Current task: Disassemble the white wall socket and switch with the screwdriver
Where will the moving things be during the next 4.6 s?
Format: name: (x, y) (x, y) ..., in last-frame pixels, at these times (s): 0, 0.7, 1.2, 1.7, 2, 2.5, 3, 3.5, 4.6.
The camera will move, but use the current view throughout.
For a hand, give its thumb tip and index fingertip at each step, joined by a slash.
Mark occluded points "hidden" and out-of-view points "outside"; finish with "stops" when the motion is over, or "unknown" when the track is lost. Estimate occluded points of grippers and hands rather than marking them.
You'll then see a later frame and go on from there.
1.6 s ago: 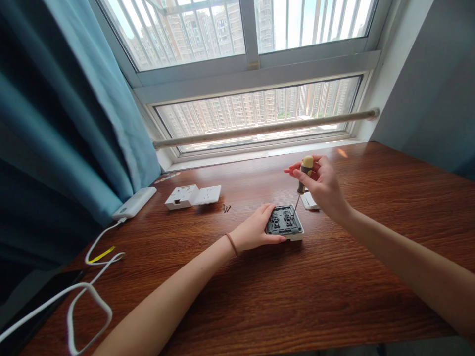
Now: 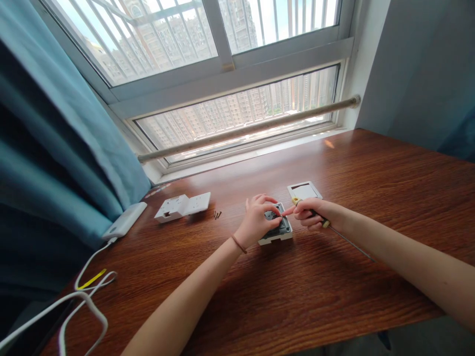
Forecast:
left hand: (282, 219)/(281, 219) (282, 217)/(282, 219) (282, 218)/(282, 219) (282, 217)/(283, 219) (281, 215)/(281, 217) (282, 216)/(282, 220) (281, 212)/(281, 215) (283, 207)/(286, 210) (224, 211)/(224, 211)

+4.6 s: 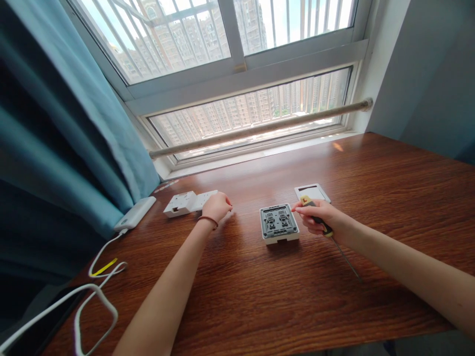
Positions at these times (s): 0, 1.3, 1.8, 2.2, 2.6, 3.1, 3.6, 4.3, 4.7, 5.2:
yellow and grey screwdriver: (323, 225) (329, 199) (327, 194) (327, 194) (327, 194) (326, 196) (323, 197) (318, 194) (332, 197) (337, 202)
dark grey switch mechanism: (278, 221) (278, 221) (276, 221) (276, 221) (276, 221) (274, 222) (272, 221) (265, 215) (277, 236) (299, 263)
left hand: (231, 208)/(231, 209) (274, 219)/(270, 198) (282, 240)/(273, 204) (281, 239)/(274, 206) (281, 240)/(274, 207) (279, 244)/(271, 209) (279, 242)/(268, 210) (273, 233)/(262, 205) (284, 265)/(276, 221) (306, 301)/(303, 247)
right hand: (296, 209)/(294, 210) (331, 173)/(328, 191) (333, 177)/(332, 187) (331, 179)/(332, 189) (330, 183)/(332, 193) (329, 183)/(331, 192) (328, 183)/(330, 192) (330, 182)/(325, 188) (333, 178)/(329, 185) (329, 181)/(326, 188)

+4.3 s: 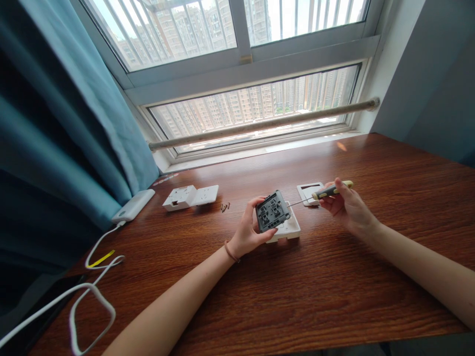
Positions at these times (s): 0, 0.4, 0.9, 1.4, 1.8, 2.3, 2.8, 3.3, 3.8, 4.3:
yellow and grey screwdriver: (324, 193) (338, 196) (343, 202) (337, 203) (343, 202) (353, 204) stops
dark grey switch mechanism: (272, 212) (285, 234) (306, 263) (285, 228) stops
white plastic back box: (284, 227) (284, 227) (284, 227) (260, 202) (261, 200) (261, 202) (263, 196) (264, 199) (280, 207) (281, 208)
left hand: (275, 231)/(265, 202) (286, 264)/(280, 219) (308, 300)/(306, 245) (288, 249)/(283, 213) (272, 222)/(273, 207) (262, 213)/(263, 215) (261, 216)/(267, 216) (263, 220)/(268, 219) (273, 233)/(282, 232) (266, 221)/(288, 217)
right hand: (336, 181)/(330, 187) (339, 177)/(334, 184) (335, 180)/(331, 187) (331, 183)/(328, 190) (330, 181)/(327, 189) (333, 190)/(334, 185) (332, 193)/(340, 189) (333, 191)/(343, 190) (301, 233)/(297, 235) (303, 244)/(293, 242)

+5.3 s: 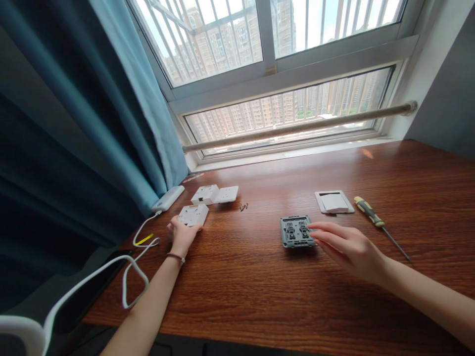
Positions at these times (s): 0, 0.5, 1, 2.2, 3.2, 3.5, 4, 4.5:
white rocker button: (329, 203) (329, 203) (329, 203) (328, 199) (291, 228) stops
left hand: (202, 224)/(179, 215) (200, 224)/(179, 215) (205, 222)/(180, 209) (294, 239)/(292, 209) (294, 228)/(289, 227) (294, 227)/(289, 227) (295, 227)/(292, 222) (296, 228)/(291, 223)
right hand: (323, 244)/(310, 237) (322, 243)/(310, 238) (321, 242)/(310, 239) (330, 209)/(324, 187) (294, 243)/(292, 217) (298, 232)/(302, 210) (299, 233)/(309, 205) (298, 233)/(301, 220)

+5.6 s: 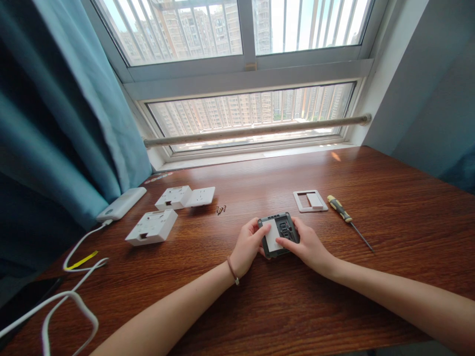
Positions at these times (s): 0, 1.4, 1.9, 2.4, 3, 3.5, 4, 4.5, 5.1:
white rocker button: (314, 200) (314, 200) (314, 200) (314, 199) (315, 200) (289, 220) (283, 229) stops
left hand: (272, 224)/(271, 226) (270, 224)/(264, 227) (271, 224)/(267, 226) (258, 215)/(253, 213) (258, 217)/(254, 212) (283, 253)/(276, 216) (283, 254)/(281, 228) (278, 238)/(274, 218) (274, 226)/(262, 223)
right hand: (278, 239)/(281, 227) (283, 228)/(282, 231) (295, 218)/(292, 213) (316, 207)/(312, 185) (314, 208)/(312, 186) (292, 233)/(293, 195) (285, 242)/(285, 203) (286, 226)/(288, 209) (281, 238)/(284, 218)

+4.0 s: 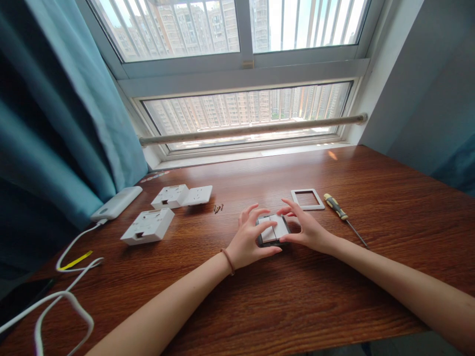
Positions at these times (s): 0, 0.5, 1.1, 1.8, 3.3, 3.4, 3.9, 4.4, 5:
dark grey switch mechanism: (273, 230) (274, 230) (271, 232) (269, 238) (269, 231) (270, 227) (275, 221) stops
white rocker button: (266, 230) (267, 228) (264, 232) (263, 240) (263, 232) (264, 228) (269, 221) stops
white rocker button: (280, 226) (279, 226) (277, 228) (275, 237) (275, 229) (276, 225) (281, 219) stops
left hand: (280, 251)/(278, 226) (274, 236)/(270, 216) (271, 224)/(259, 222) (275, 231)/(275, 224) (267, 222)/(262, 213) (265, 222)/(260, 211) (273, 235)/(259, 208) (272, 233)/(258, 209) (263, 222)/(247, 206)
right hand: (282, 240)/(282, 201) (282, 224)/(285, 207) (278, 236)/(281, 216) (275, 242)/(281, 230) (275, 243)/(278, 216) (277, 239)/(279, 213) (283, 234)/(280, 211) (283, 229)/(281, 212) (307, 208)/(303, 199)

